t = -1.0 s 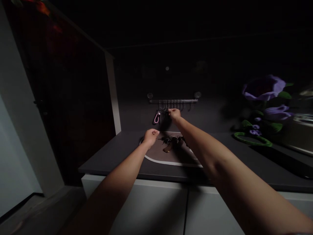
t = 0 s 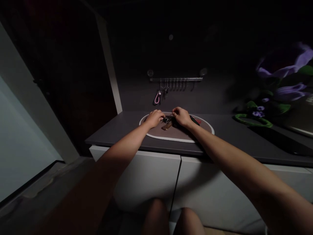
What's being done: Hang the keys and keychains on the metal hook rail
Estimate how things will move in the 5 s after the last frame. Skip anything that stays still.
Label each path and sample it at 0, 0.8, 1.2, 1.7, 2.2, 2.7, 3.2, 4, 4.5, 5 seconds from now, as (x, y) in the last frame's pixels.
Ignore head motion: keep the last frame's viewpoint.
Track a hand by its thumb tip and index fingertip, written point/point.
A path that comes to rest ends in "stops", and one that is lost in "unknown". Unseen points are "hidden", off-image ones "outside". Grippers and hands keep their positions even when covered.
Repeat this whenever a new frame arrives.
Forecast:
black-headed keys: (166, 120) (166, 120) (163, 117) (165, 115) (164, 115) (167, 114) (170, 104) (171, 92) (170, 94) (170, 95)
left hand: (162, 119)/(166, 118) (161, 117)/(161, 118) (161, 113)/(163, 114) (163, 111)/(163, 111) (163, 111)/(163, 111) (162, 112)/(163, 114) stops
right hand: (173, 113)/(172, 112) (170, 114)/(168, 114) (166, 114)/(165, 112) (164, 112)/(165, 112) (165, 111)/(167, 112) (168, 110)/(169, 111) (170, 100)/(172, 102) (171, 83)/(170, 87) (173, 88)/(172, 89) (172, 91)/(172, 91)

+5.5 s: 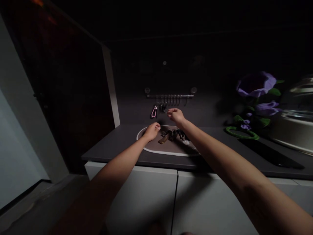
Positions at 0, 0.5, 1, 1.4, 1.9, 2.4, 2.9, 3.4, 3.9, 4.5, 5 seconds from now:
shiny silver keys: (164, 134) (164, 134) (164, 134) (162, 133) (161, 129) (163, 128) (165, 128) (168, 125) (171, 113) (166, 104) (164, 104)
left hand: (159, 128)/(161, 127) (162, 127)/(164, 126) (163, 130)/(164, 131) (161, 127)/(162, 129) (162, 123)/(161, 124) (164, 121)/(163, 122) (165, 121)/(164, 122) (166, 123)/(165, 122) (162, 124)/(163, 126) (161, 127)/(162, 128) (161, 127)/(162, 129)
right hand: (168, 112)/(168, 111) (172, 127)/(170, 126) (170, 128)/(167, 127) (171, 129)/(167, 128) (170, 129)/(167, 127) (165, 124)/(164, 124) (166, 124)/(165, 125) (170, 122)/(170, 123) (173, 109)/(174, 110) (168, 100)/(168, 101) (167, 101)/(166, 102)

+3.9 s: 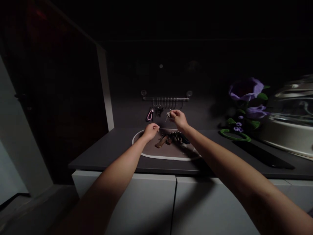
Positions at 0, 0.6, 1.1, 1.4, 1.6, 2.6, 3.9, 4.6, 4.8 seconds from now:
shiny silver keys: (168, 116) (163, 106) (160, 107) (160, 106) (160, 106) (161, 110) stops
left hand: (159, 127)/(159, 128) (158, 130)/(159, 131) (158, 130)/(159, 132) (158, 130)/(159, 132) (157, 130)/(158, 132) (157, 131)/(158, 132) (159, 131)/(160, 132) (165, 133)/(165, 131) (167, 134)/(167, 132)
right hand: (169, 111)/(171, 113) (165, 103)/(165, 103) (163, 104)/(163, 104) (162, 103)/(162, 103) (162, 104)/(161, 104) (164, 108)/(164, 107) (162, 110)/(163, 110) (163, 113)/(163, 110) (164, 115)/(163, 112)

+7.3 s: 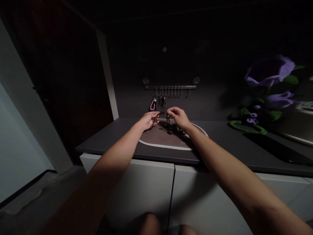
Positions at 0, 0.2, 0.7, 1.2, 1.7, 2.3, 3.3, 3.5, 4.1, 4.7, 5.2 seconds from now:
keychain with long bronze fob: (159, 120) (160, 123) (161, 125) (160, 123) (166, 113) (168, 103) stops
left hand: (158, 115)/(159, 112) (161, 119)/(163, 116) (167, 115)/(166, 116) (165, 112)/(163, 113) (162, 111)/(162, 111) (160, 111)/(159, 112) (159, 111)/(159, 111) (159, 111)/(159, 111) (160, 112)/(160, 112) (161, 114)/(160, 114) (163, 118)/(163, 117)
right hand: (167, 111)/(167, 112) (168, 110)/(168, 111) (165, 113)/(167, 111) (166, 112)/(166, 113) (172, 101)/(174, 105) (172, 93)/(172, 95) (171, 95)/(171, 96) (171, 96)/(171, 96) (171, 98)/(171, 98) (171, 99)/(171, 98) (173, 101)/(174, 99)

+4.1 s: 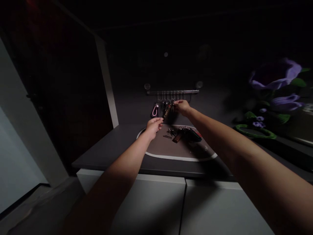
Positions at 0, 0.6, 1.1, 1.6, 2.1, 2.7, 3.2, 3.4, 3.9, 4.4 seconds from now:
keys on a large metal ring: (169, 133) (169, 133) (169, 133) (169, 133) (169, 133) (170, 133) (172, 127) (173, 125) (177, 121) (177, 120)
left hand: (163, 119)/(163, 119) (165, 120)/(164, 121) (166, 125)/(166, 124) (170, 125)/(172, 125) (170, 129)/(172, 130) (170, 129)/(170, 129) (173, 122)/(171, 123) (173, 119)/(172, 120) (177, 116)/(176, 116) (177, 115)/(175, 115)
right hand: (173, 104)/(174, 103) (174, 105)/(174, 104) (176, 107)/(177, 105) (182, 123)/(179, 120) (179, 125)/(176, 124) (181, 125)/(178, 124) (183, 121)/(181, 120) (183, 120)/(181, 118) (180, 117)/(179, 117) (178, 120)/(178, 118)

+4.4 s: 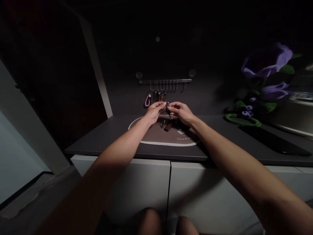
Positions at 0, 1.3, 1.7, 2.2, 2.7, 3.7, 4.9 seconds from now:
keys on a large metal ring: (167, 109) (176, 99) (169, 95) (167, 96) (167, 96) stops
left hand: (167, 103)/(165, 103) (166, 110)/(165, 110) (163, 110)/(163, 110) (162, 108)/(161, 109) (162, 109)/(161, 110) (166, 112)/(166, 112) (166, 122)/(165, 118)
right hand: (168, 108)/(169, 106) (176, 93)/(178, 95) (171, 91)/(171, 89) (168, 90)/(169, 89) (169, 92)/(171, 92) (172, 96)/(172, 92) (178, 108)/(179, 105)

